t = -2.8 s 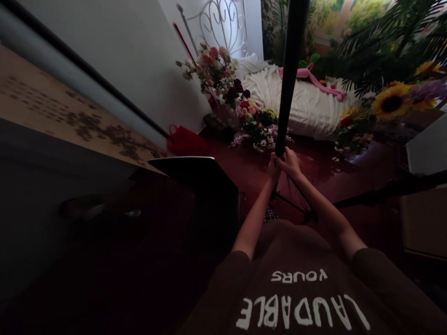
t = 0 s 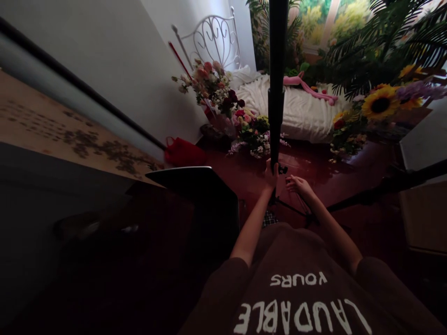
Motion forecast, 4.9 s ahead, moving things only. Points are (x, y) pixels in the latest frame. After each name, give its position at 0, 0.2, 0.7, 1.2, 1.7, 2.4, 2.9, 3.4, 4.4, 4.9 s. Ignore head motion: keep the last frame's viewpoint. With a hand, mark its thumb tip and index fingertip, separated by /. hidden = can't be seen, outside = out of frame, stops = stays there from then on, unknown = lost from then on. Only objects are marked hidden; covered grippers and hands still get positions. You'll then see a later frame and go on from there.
black telescopic light stand: (275, 146) (275, 146) (280, 155) stops
black telescopic light stand: (388, 185) (388, 185) (388, 185) (391, 182) (392, 183) (402, 180) (397, 180) (397, 181) (395, 181) (391, 183)
left hand: (276, 163)/(274, 159) (273, 172)/(272, 169) (334, 186)/(333, 181) (374, 195)/(373, 188) (376, 196)/(375, 189) (377, 196)/(377, 187) (376, 196)/(377, 187) (377, 195)/(378, 187) (377, 196)/(375, 188) (347, 188)/(346, 182)
right hand: (291, 175)/(288, 180) (309, 187)/(306, 188) (375, 204)/(365, 206) (387, 206)/(382, 207) (389, 208)/(386, 205) (407, 173)/(408, 172) (419, 182)/(421, 176) (387, 210)/(394, 206) (383, 203)/(389, 207) (374, 213)/(383, 215)

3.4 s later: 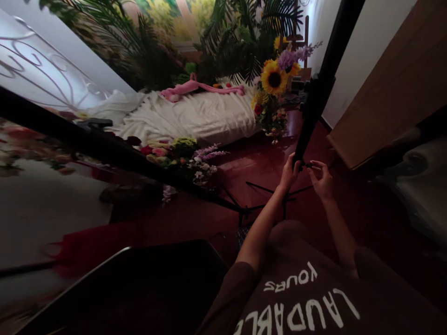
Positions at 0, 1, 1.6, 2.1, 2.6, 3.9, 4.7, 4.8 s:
black telescopic light stand: (190, 188) (190, 188) (190, 188) (190, 188) (178, 174) (183, 170) (176, 176) (176, 175)
left hand: (299, 161)/(298, 153) (299, 162)/(297, 155) (273, 172)/(272, 167) (183, 190)/(195, 184) (200, 192)/(203, 188) stops
right hand: (309, 170)/(312, 162) (308, 163)/(312, 164) (307, 174)/(313, 172) (241, 185)/(245, 185) (220, 183)/(216, 189) (213, 195)/(213, 193) (98, 172)/(104, 139) (97, 169)/(108, 130)

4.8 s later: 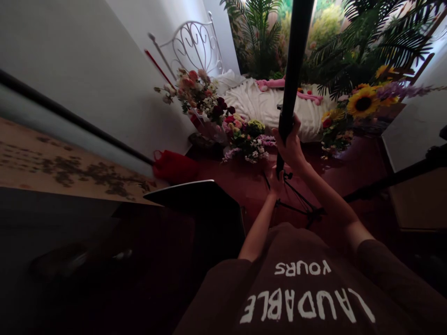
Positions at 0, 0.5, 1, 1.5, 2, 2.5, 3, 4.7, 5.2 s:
left hand: (281, 170)/(279, 166) (283, 172)/(279, 165) (281, 171)/(280, 166) (281, 171)/(279, 166) (281, 171)/(280, 166) (280, 171)/(279, 167) (307, 190)/(306, 188) (375, 190)/(376, 184) (375, 191)/(376, 184)
right hand: (275, 131)/(287, 111) (272, 157)/(283, 143) (281, 171)/(283, 159) (288, 169)/(288, 170) (287, 180)/(289, 174) (291, 176)/(290, 178) (352, 201)/(352, 205) (406, 178)/(421, 170) unknown

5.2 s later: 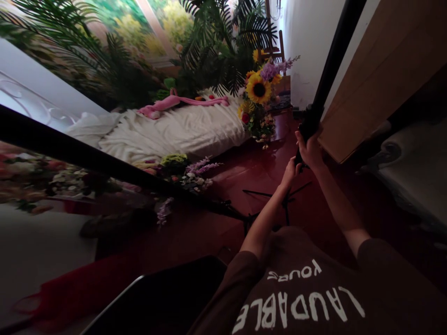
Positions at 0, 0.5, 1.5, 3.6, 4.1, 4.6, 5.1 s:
black telescopic light stand: (192, 200) (192, 200) (192, 200) (198, 195) (198, 193) (198, 194) (188, 196)
black telescopic light stand: (303, 145) (300, 151) (300, 151) (299, 155) stops
left hand: (300, 163)/(298, 156) (299, 165)/(296, 156) (299, 164)/(296, 160) (213, 207)/(210, 199) stops

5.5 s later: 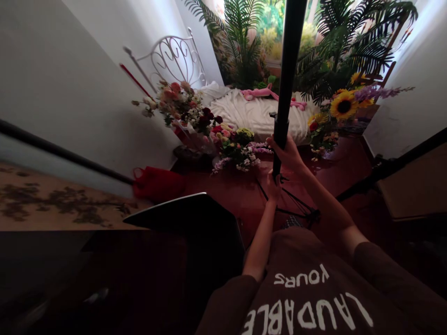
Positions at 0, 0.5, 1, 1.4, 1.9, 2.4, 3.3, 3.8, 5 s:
black telescopic light stand: (381, 171) (381, 171) (381, 171) (381, 171) (381, 171) (381, 171) (384, 170) (383, 171) (395, 164)
left hand: (277, 176)/(275, 170) (277, 176)/(275, 171) (277, 176)/(275, 170) (277, 176)/(275, 171) (278, 176)/(276, 171) (275, 181)/(272, 176) (371, 181)/(368, 177) stops
right hand: (269, 139)/(273, 135) (282, 181)/(283, 174) (285, 176)/(285, 176) (286, 177)/(285, 179) (287, 174)/(289, 185) (310, 195)/(310, 196) (385, 191)/(380, 191) (377, 188)/(375, 190) (412, 141)/(420, 134)

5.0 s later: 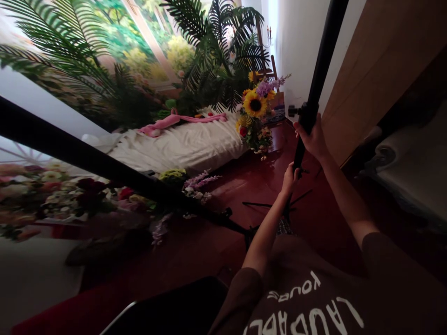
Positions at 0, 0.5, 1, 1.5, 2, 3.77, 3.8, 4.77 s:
black telescopic light stand: (199, 209) (199, 209) (199, 209) (199, 209) (199, 209) (200, 200) stops
black telescopic light stand: (300, 149) (300, 151) (300, 153) (301, 152) (301, 152) (291, 167) stops
left hand: (298, 168)/(296, 163) (299, 169)/(297, 162) (298, 169)/(297, 163) (298, 169)/(297, 164) (286, 184)/(288, 182) (214, 218)/(213, 212) stops
right hand: (297, 129)/(302, 118) (300, 158)/(304, 150) (307, 172)/(307, 167) (306, 166)/(303, 167) (306, 168)/(304, 167) (229, 204)/(231, 215) (229, 204)/(231, 215) (217, 219)/(224, 213)

